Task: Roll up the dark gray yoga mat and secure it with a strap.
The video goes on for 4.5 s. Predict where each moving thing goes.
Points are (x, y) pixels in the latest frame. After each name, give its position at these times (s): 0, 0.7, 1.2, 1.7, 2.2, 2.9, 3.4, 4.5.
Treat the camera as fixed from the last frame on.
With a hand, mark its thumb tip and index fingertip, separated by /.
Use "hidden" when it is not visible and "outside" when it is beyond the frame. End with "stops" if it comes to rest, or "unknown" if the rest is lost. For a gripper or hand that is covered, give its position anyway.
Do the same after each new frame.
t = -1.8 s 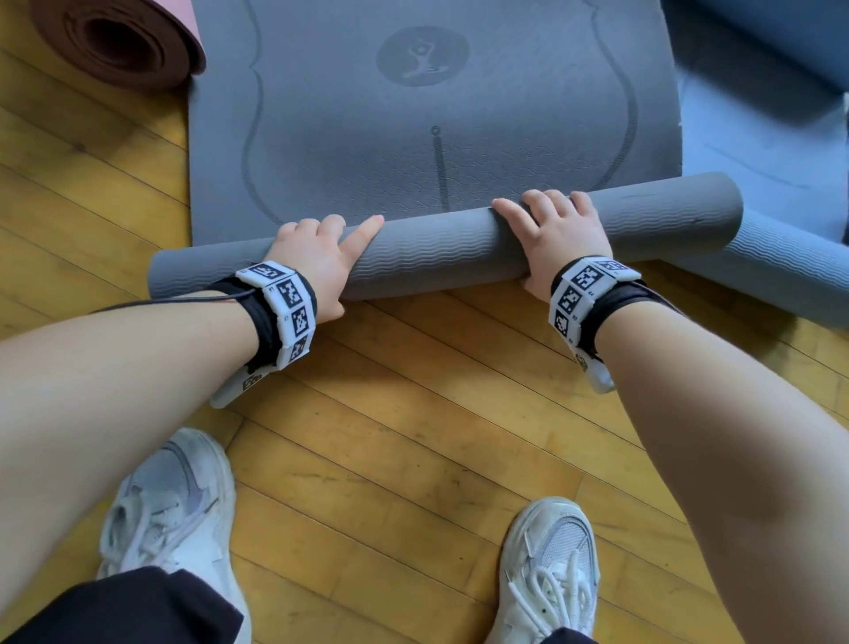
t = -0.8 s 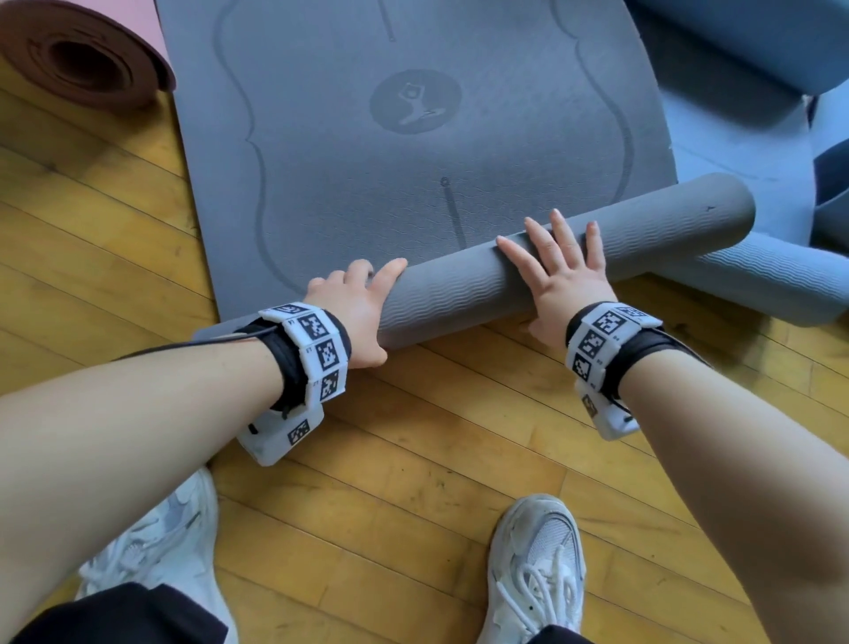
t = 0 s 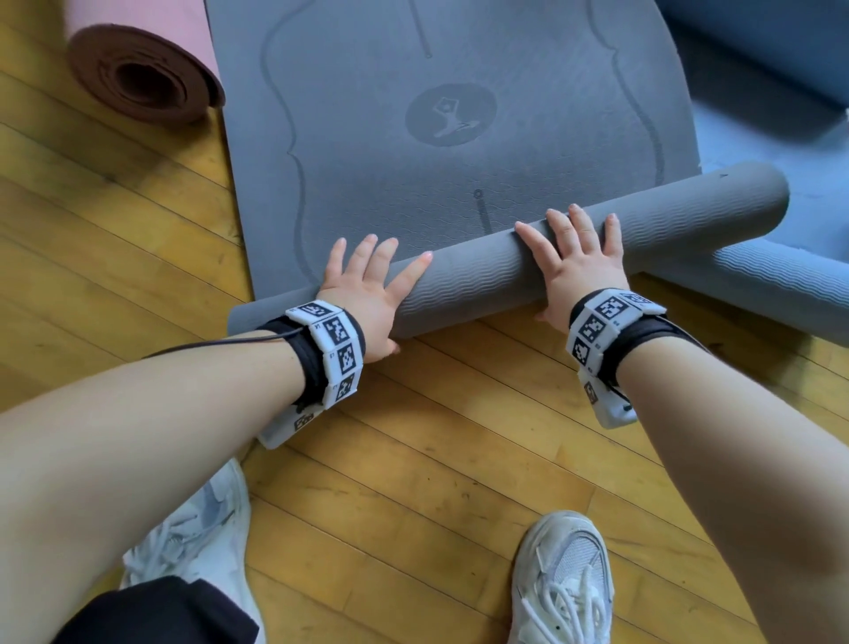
dark gray yoga mat: (480, 250) (473, 234) (490, 271) (487, 266) (478, 251) (496, 246) (528, 277) (514, 251)
left hand: (402, 342)/(424, 245) (362, 328)/(416, 237) (370, 366)/(433, 282) (419, 378)/(445, 286) (410, 350)/(437, 259) (390, 332)/(444, 246) (438, 379)/(479, 286) (408, 346)/(461, 255)
right hand: (536, 308)/(521, 215) (530, 283)/(505, 204) (551, 324)/(530, 257) (540, 301)/(510, 241) (514, 320)/(500, 223) (552, 285)/(531, 217) (595, 328)/(557, 249) (574, 294)/(541, 221)

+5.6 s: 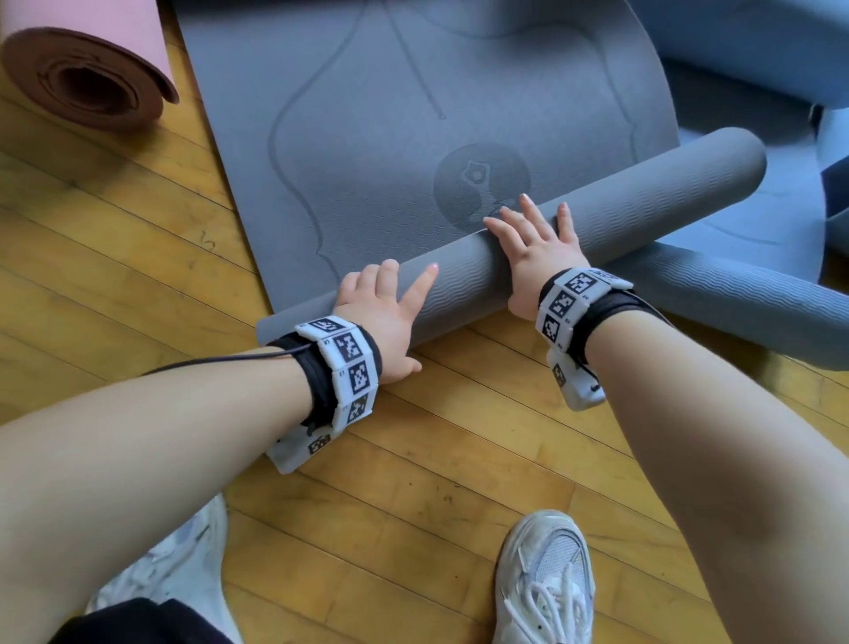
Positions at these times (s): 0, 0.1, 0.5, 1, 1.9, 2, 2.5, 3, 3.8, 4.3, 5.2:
dark gray yoga mat: (475, 250) (475, 247) (469, 236) (462, 241) (427, 263) (426, 262) (420, 252) (423, 233) (413, 217) (388, 202) (360, 244)
left hand: (422, 356)/(431, 256) (415, 357)/(427, 253) (406, 341)/(426, 241) (355, 331)/(418, 242) (381, 371)/(387, 266) (373, 366)/(387, 267) (367, 331)/(374, 244) (368, 312)/(370, 233) (356, 307)/(349, 219) (294, 293)/(316, 193) (305, 338)/(309, 246)
right hand: (514, 291)/(488, 212) (516, 289)/(486, 209) (514, 294)/(486, 206) (507, 291)/(483, 217) (472, 317)/(437, 244) (473, 319)/(436, 236) (451, 318)/(444, 227) (447, 281)/(449, 213) (450, 274)/(443, 193) (453, 264)/(417, 172) (405, 320)/(380, 234)

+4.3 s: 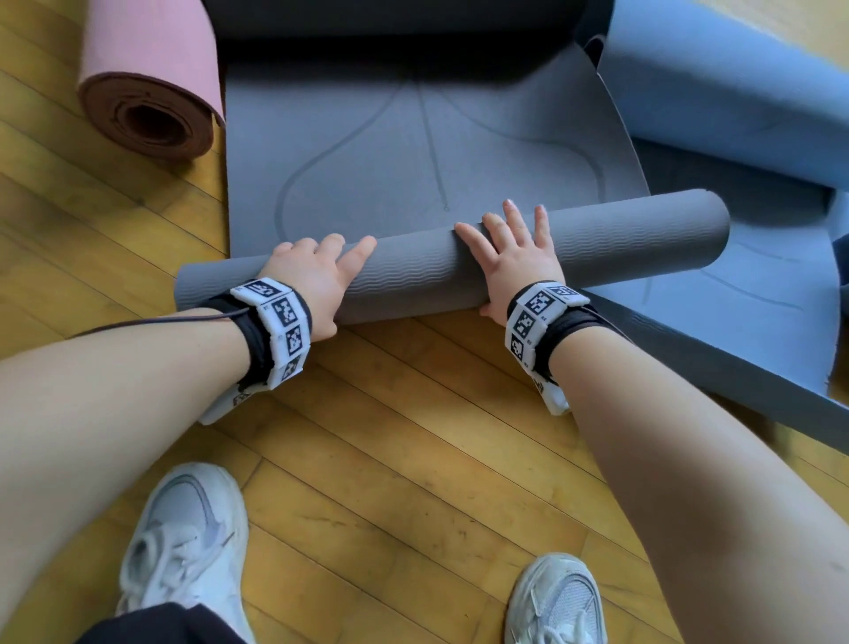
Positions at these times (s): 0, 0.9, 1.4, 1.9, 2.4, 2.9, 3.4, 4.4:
dark gray yoga mat: (431, 242) (401, 278) (401, 270) (400, 277) (400, 265) (399, 255) (399, 248) (409, 310)
left hand: (335, 318)/(366, 229) (340, 361)/(354, 276) (345, 337)/(365, 263) (339, 351)/(361, 260) (345, 356)/(352, 251) (341, 323)/(348, 245) (325, 329)/(352, 233) (329, 395)/(374, 316)
right hand: (485, 302)/(460, 217) (436, 351)/(420, 270) (453, 339)/(442, 264) (446, 345)/(432, 268) (442, 328)/(440, 247) (455, 314)/(460, 237) (500, 305)/(474, 233) (504, 381)/(488, 310)

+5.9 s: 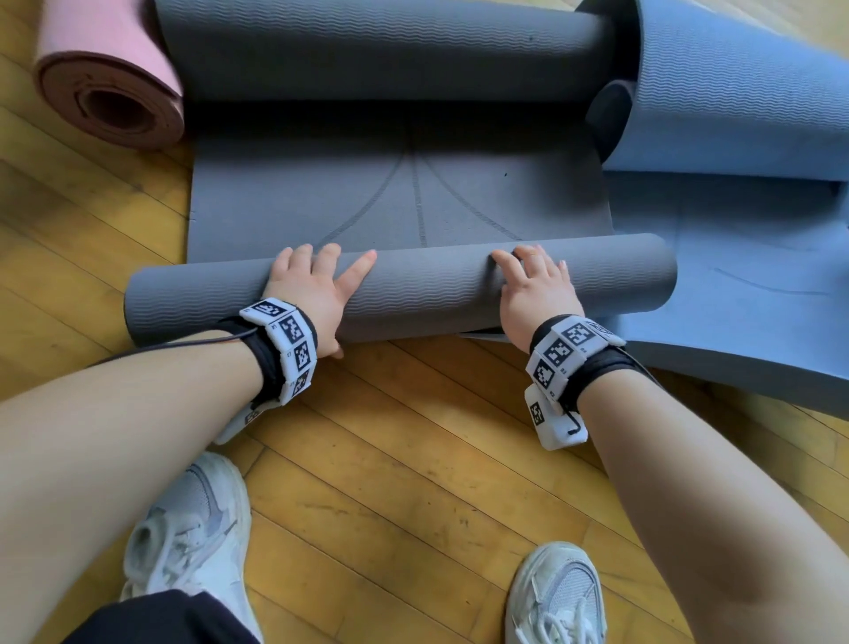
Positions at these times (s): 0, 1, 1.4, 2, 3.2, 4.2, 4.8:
dark gray yoga mat: (409, 252) (410, 269) (405, 286) (400, 270) (400, 278) (404, 293) (405, 283)
left hand: (348, 349)/(367, 244) (355, 370)/(379, 276) (345, 389)/(373, 292) (373, 374)/(374, 281) (345, 376)/(376, 277) (335, 373)/(369, 302) (360, 378)/(367, 266)
right hand: (510, 284)/(495, 245) (516, 341)/(497, 264) (511, 358)/(492, 281) (510, 329)/(476, 251) (479, 357)/(465, 275) (479, 361)/(470, 281) (479, 330)/(466, 263)

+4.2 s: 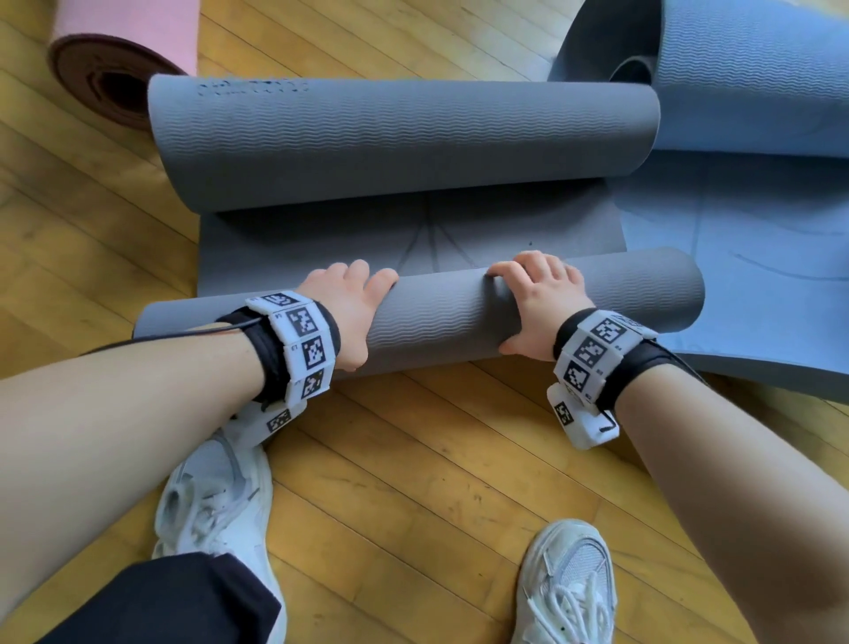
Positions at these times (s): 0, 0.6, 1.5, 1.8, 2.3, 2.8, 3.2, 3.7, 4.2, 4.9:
dark gray yoga mat: (422, 272) (423, 262) (417, 236) (418, 238) (426, 286) (426, 268) (424, 256) (429, 271) (427, 287) (426, 269)
left hand: (354, 350)/(388, 281) (378, 356)/(386, 246) (362, 323)/(367, 220) (359, 319)/(374, 222) (359, 370)/(380, 268) (405, 324)/(386, 243) (402, 307)/(387, 224) (359, 343)/(392, 243) (406, 346)/(391, 261) (408, 306)/(389, 241)
right hand: (496, 341)/(488, 262) (496, 310)/(485, 243) (474, 294)/(467, 212) (480, 307)/(469, 217) (480, 356)/(469, 265) (472, 319)/(477, 242) (470, 328)/(472, 226) (486, 337)/(472, 239) (456, 273)/(476, 233) (463, 245)/(474, 216)

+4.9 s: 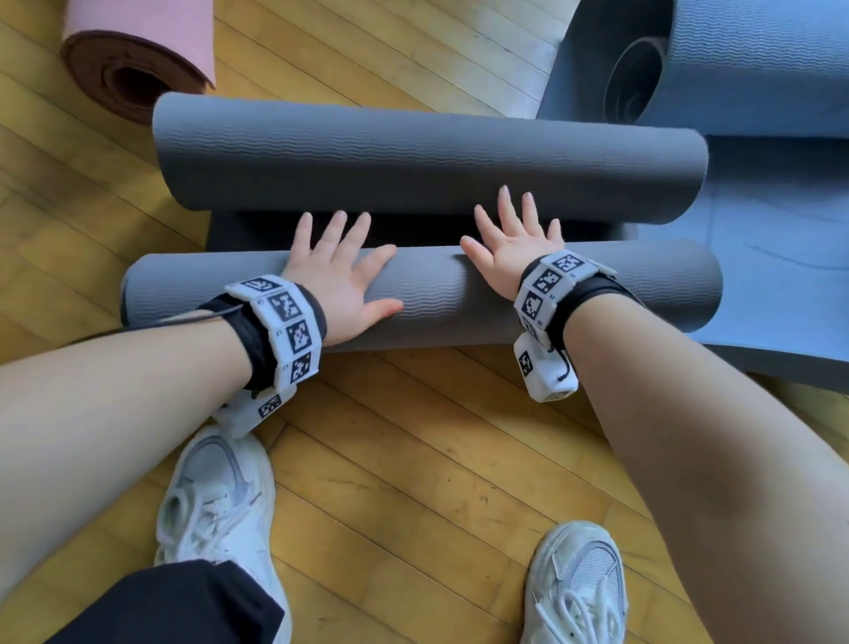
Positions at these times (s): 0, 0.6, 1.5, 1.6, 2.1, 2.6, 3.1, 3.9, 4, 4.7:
dark gray yoga mat: (427, 266) (430, 246) (445, 296) (443, 294) (444, 272) (443, 253) (436, 231) (443, 287) (441, 282) (441, 256)
left hand: (408, 304)/(389, 237) (396, 300)/(390, 198) (405, 372)/(417, 268) (415, 363)/(417, 264) (436, 293)/(409, 218) (432, 309)/(408, 222) (399, 295)/(402, 187) (374, 355)/(408, 255) (390, 351)/(406, 246) (414, 288)/(403, 196)
right hand: (465, 240)/(476, 209) (445, 274)/(468, 204) (473, 321)/(484, 259) (475, 292)/(487, 251) (475, 245)/(490, 213) (463, 220)/(479, 198) (447, 263)/(469, 187) (472, 353)/(469, 253) (455, 315)/(468, 242) (465, 224)/(462, 210)

